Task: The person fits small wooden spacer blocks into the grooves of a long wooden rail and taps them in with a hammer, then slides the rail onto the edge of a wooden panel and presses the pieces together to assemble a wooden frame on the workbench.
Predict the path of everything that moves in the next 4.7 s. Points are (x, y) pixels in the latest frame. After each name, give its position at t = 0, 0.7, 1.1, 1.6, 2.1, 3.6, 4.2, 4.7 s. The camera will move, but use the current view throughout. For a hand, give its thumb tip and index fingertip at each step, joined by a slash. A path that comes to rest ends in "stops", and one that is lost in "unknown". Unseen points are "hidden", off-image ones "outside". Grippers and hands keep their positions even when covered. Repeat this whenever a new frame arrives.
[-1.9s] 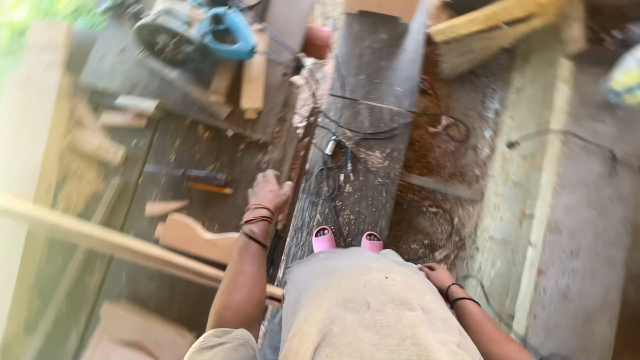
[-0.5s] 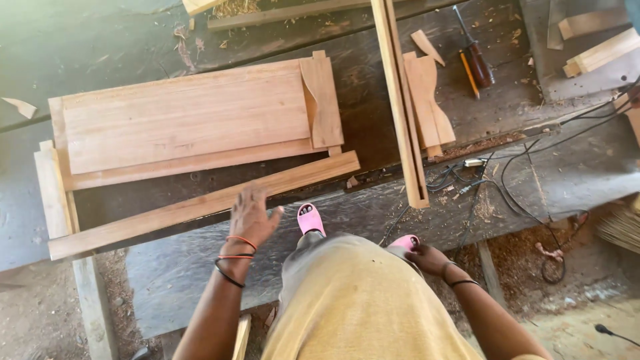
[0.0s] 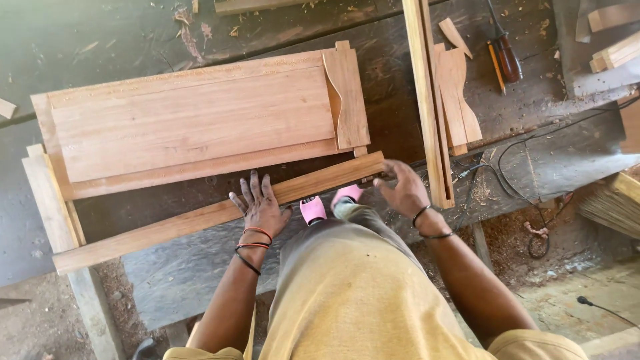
wide wooden panel: (190, 122) (190, 122) (190, 122) (190, 122) (195, 128) (122, 95) stops
long grooved rail with short corner piece: (220, 213) (229, 216) (236, 217) (258, 226) (260, 219) (253, 196) stops
curved wooden end rail with tenons: (347, 98) (352, 109) (350, 109) (347, 118) (349, 113) (313, 82) stops
left hand: (291, 211)/(264, 174) (290, 219)/(268, 187) (231, 215)/(187, 202) (95, 219)/(66, 246) (113, 174)/(72, 193) (300, 222)/(291, 178) (323, 257)/(320, 236) (301, 214)/(290, 201)
right hand: (376, 183)/(385, 162) (352, 135)/(371, 102) (338, 139)/(369, 96) (344, 140)/(374, 101) (349, 132)/(381, 100) (381, 229)/(389, 223) (417, 339)/(417, 340) outside

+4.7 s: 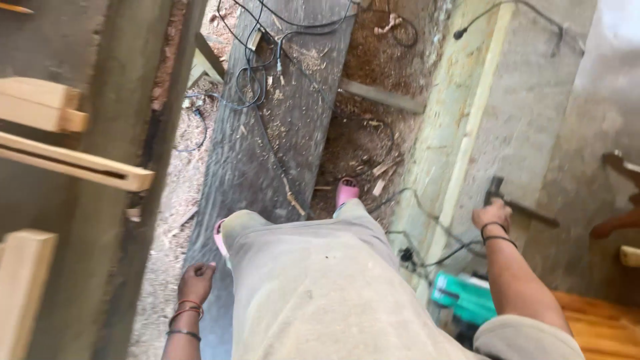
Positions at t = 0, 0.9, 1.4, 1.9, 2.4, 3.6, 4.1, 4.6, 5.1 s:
long grooved rail with short corner piece: (22, 300) (22, 300) (22, 300) (22, 300) (22, 300) outside (153, 359) (143, 335) outside
curved wooden end rail with tenons: (45, 210) (45, 210) (45, 210) (45, 210) (45, 210) (13, 306) outside outside outside
claw hammer: (518, 207) (413, 159) (55, 352) outside (40, 221) (9, 215) stops
left hand: (215, 262)/(202, 262) (245, 311)/(236, 309) outside outside outside outside outside outside outside
right hand: (477, 206)/(493, 194) (416, 147)/(426, 139) (143, 247)/(143, 233) (39, 250)/(48, 238) (53, 198)/(49, 176) (5, 330)/(21, 299) outside outside outside

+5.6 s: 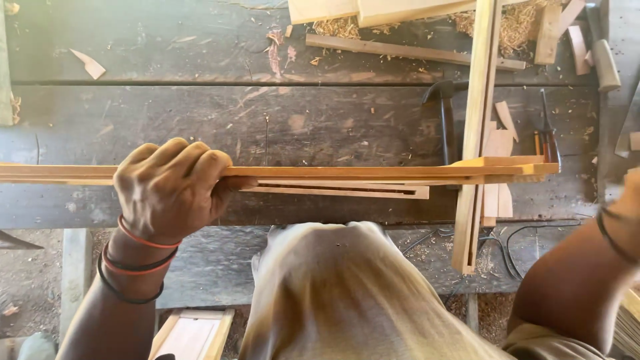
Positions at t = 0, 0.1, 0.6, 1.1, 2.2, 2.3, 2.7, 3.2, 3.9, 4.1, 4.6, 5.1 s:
wide wooden panel: (255, 174) (256, 177) (274, 181) (256, 209) (230, 208) (229, 206) (231, 205) (232, 203) (227, 198) (230, 199) stops
curved wooden end rail with tenons: (505, 167) (505, 168) (515, 174) (445, 241) hidden hidden hidden hidden hidden hidden hidden hidden
claw hammer: (447, 120) (447, 120) (467, 103) hidden outside outside outside outside outside outside outside outside
left hand: (259, 174)/(215, 170) (260, 175)/(217, 174) (274, 184)/(233, 182) (258, 197)/(244, 194) (252, 209)/(249, 204) (253, 209)/(249, 204) (254, 212)/(251, 206) (255, 210)/(253, 202) (260, 213)/(259, 201) (263, 211)/(260, 200) (263, 213)/(259, 208) (262, 218)/(261, 209)

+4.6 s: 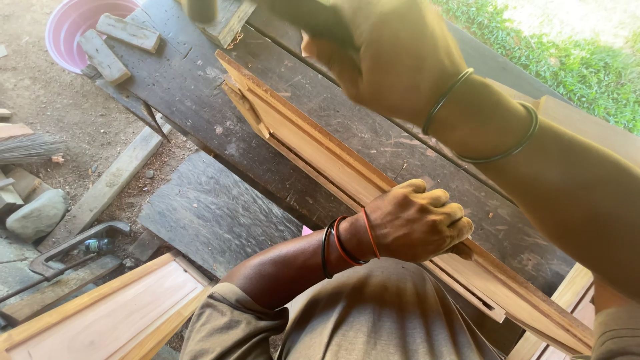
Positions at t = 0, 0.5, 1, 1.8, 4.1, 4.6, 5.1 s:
wide wooden panel: (385, 200) (384, 202) (384, 198) (374, 215) (402, 224) (414, 231) (417, 229)
claw hammer: (300, 15) (287, 48) (300, 65) outside hidden hidden (514, 248)
small wooden wedge block: (303, 45) (303, 45) (303, 45) (303, 45) (325, 23) (326, 96) (322, 106)
left hand: (461, 235)/(451, 228) (458, 237)/(452, 229) (458, 238)/(452, 230) (466, 267)/(439, 243) (323, 30)/(323, 27) (307, 90)/(335, 71) (301, 101)/(311, 88)
right hand: (311, 56)/(329, 40) (314, 69)/(340, 48) (324, 91)/(350, 74) (620, 263)/outside unknown

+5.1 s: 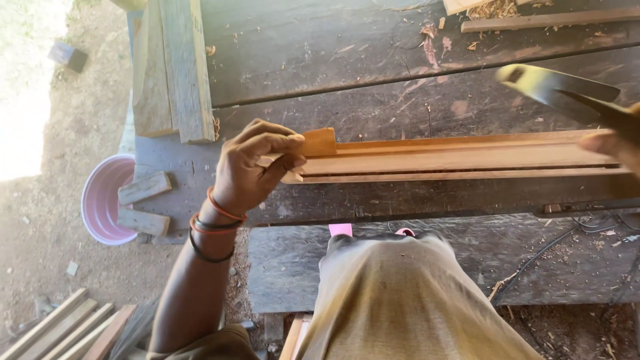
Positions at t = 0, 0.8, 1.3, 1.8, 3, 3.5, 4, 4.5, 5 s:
wide wooden panel: (470, 153) (425, 174) (430, 175) (469, 151) (394, 122) (394, 122) (394, 122) (402, 133) (421, 132)
curved wooden end rail with tenons: hidden hidden hidden (637, 148) (560, 97) (560, 97) (560, 97) (568, 108) (611, 105)
claw hammer: (575, 97) (394, 140) (397, 137) (351, 107) outside outside outside stops
small wooden wedge block: (316, 143) (316, 162) (317, 163) (294, 159) (213, 118) (258, 130) (296, 140) (330, 148) (364, 93)
left hand: (300, 157)/(299, 143) (290, 173)/(274, 164) (293, 176)/(276, 167) (276, 161)/(263, 156) (215, 130)/(206, 139) unknown
right hand: (568, 149)/(597, 145) (387, 200)/(399, 165) (426, 222)/(435, 191) (424, 172)/(446, 138) (600, 177)/(614, 172) (590, 139)/(612, 125) (584, 102)/(608, 94) (537, 97)/(570, 99) (593, 90)/(590, 89)

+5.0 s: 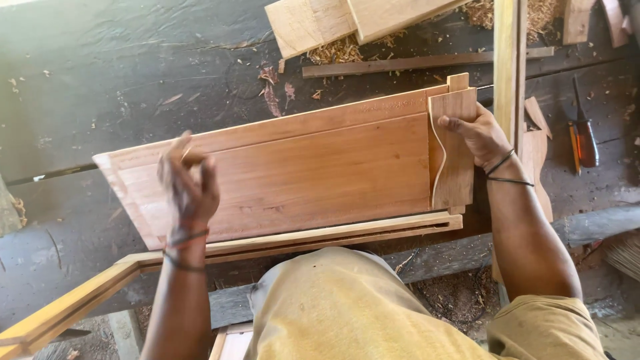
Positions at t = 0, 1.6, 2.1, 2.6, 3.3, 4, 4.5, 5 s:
wide wooden panel: (285, 175) hidden hidden (194, 171) (188, 142) (216, 137) stops
curved wooden end rail with tenons: (453, 147) (553, 178) (424, 126) (385, 104) (401, 92) (420, 80) (472, 87) (425, 216)
small wooden wedge block: (194, 158) hidden hidden hidden (189, 65) (194, 44) (181, 196) (187, 246)
right hand: (440, 123)/(446, 108) outside/(621, 161) (355, 118)/(387, 76) (391, 98)/(410, 77) (411, 119)/(425, 94) (411, 103)/(424, 74) (503, 91)/(464, 87) (435, 199)/(429, 177)

